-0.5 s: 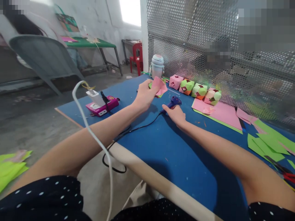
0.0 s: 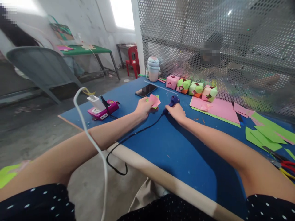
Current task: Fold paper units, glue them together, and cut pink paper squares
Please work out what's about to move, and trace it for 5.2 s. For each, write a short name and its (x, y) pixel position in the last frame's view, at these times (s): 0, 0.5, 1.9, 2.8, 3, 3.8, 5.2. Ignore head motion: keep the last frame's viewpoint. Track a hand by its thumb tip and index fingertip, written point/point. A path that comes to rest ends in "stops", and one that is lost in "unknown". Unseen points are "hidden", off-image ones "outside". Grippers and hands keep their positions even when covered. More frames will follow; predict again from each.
blue hot glue gun: (175, 102) (180, 102) (230, 136) (233, 138) (221, 143) (216, 144) (218, 145)
pink and green folded paper unit: (154, 101) (167, 113) (212, 142) (201, 133) (199, 131) (199, 133) (200, 135)
left hand: (159, 102)/(154, 101) (170, 114)/(168, 113) (215, 140)/(215, 140) (202, 132)/(200, 131) (200, 130)/(199, 128) (199, 132)/(200, 132) (200, 134)/(201, 134)

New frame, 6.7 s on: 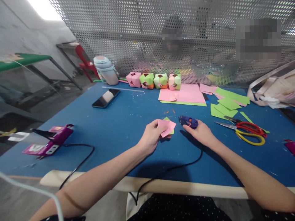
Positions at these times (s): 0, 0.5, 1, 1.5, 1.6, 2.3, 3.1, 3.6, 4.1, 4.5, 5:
blue hot glue gun: (189, 122) (190, 121) (190, 121) (190, 121) (190, 121) (190, 121) (190, 121) (190, 121) (189, 124) (186, 128) (183, 132)
pink and green folded paper unit: (167, 127) (176, 140) (177, 142) (177, 142) (177, 143) (178, 141) (178, 139) (176, 136) (168, 128) stops
left hand: (170, 126)/(168, 125) (180, 136)/(177, 137) (177, 133)/(176, 135) (176, 132)/(176, 135) (177, 133)/(176, 135) (173, 136)/(173, 137) (178, 135)/(173, 135) (177, 131)/(175, 132) (169, 125)/(167, 126) (167, 125)/(165, 126) (168, 127)/(166, 128)
right hand: (185, 125)/(189, 126) (182, 135)/(181, 133) (182, 135)/(181, 135) (183, 135)/(178, 136) (183, 136)/(178, 136) (181, 136)/(178, 128) (182, 133)/(181, 133) (189, 131)/(187, 125) (188, 129)/(189, 126) (185, 134)/(186, 132) (183, 137)/(185, 137)

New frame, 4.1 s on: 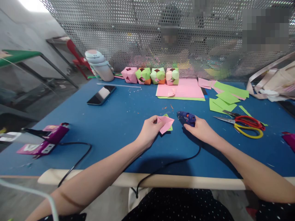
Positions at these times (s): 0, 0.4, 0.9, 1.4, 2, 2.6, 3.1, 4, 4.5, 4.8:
blue hot glue gun: (187, 119) (183, 124) (180, 127) (180, 128) (181, 127) (181, 127) (181, 128) (183, 125) (184, 123) (190, 115)
right hand: (186, 124)/(187, 122) (182, 129)/(184, 127) (180, 132)/(183, 132) (181, 133)/(184, 132) (181, 131)/(185, 132) (181, 132)/(185, 133) (181, 132)/(185, 133) (181, 130)/(186, 133) (183, 129)/(188, 130) (186, 120)/(187, 119)

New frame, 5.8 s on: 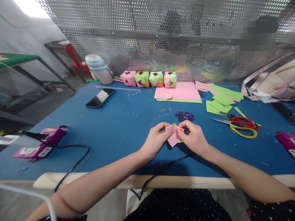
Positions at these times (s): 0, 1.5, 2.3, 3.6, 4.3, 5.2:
blue hot glue gun: (186, 116) (186, 116) (186, 116) (186, 118) (180, 126) (179, 127)
pink and green folded paper unit: (174, 135) (174, 140) (173, 134) (165, 126) stops
left hand: (175, 129)/(173, 130) (172, 132)/(172, 132) (174, 128)/(170, 131) (165, 122)/(164, 123) (164, 124)/(164, 124) (163, 123)/(164, 123)
right hand: (179, 130)/(179, 132) (176, 132)/(175, 133) (177, 130)/(177, 133) (185, 123)/(186, 121) (179, 131)/(182, 132) (179, 131)/(184, 133)

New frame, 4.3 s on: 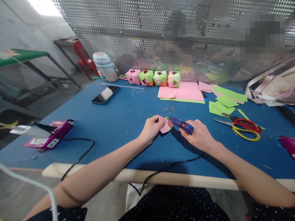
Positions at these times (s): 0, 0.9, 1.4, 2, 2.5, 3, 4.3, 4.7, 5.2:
blue hot glue gun: (182, 125) (181, 126) (182, 125) (188, 118) stops
pink and green folded paper unit: (166, 125) (166, 125) (165, 125) (166, 124) (173, 132) (176, 135) (176, 138) stops
left hand: (166, 122)/(167, 122) (166, 121)/(167, 122) (166, 121)/(167, 121) (167, 120)/(165, 120) (175, 126)/(174, 127) (174, 128)/(175, 128) (177, 129)/(176, 130) stops
right hand: (181, 130)/(184, 131) (181, 130)/(186, 132) (182, 130)/(186, 132) (185, 121)/(186, 120) (179, 129)/(180, 126) (180, 130)/(179, 128) (177, 131)/(177, 132) (179, 130)/(178, 133) (180, 130)/(178, 132)

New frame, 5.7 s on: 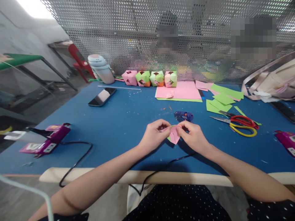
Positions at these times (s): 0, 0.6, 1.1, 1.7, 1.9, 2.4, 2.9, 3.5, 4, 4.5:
pink and green folded paper unit: (173, 134) (174, 131) (171, 130) (170, 126) (169, 124) (168, 125) (161, 110) (164, 93) stops
pale pink folded paper unit: (169, 95) (169, 95) (169, 95) (169, 95) (169, 95) (169, 95) (169, 95) (177, 94) (174, 92) (176, 95)
left hand: (172, 128)/(172, 130) (172, 128)/(169, 130) (171, 128)/(168, 129) (168, 125)/(164, 127) (167, 124)/(162, 125) (169, 121)/(170, 122) (160, 111)/(162, 109) (164, 92)/(161, 91) (163, 90)/(162, 88) (163, 95)/(165, 91)
right hand: (177, 128)/(176, 131) (177, 128)/(179, 135) (177, 128)/(178, 133) (177, 127)/(175, 126) (178, 126)/(175, 128) (178, 127)/(178, 133) (203, 104)/(199, 108) (179, 97)/(175, 90) (177, 90)/(177, 91) (180, 92)/(179, 90)

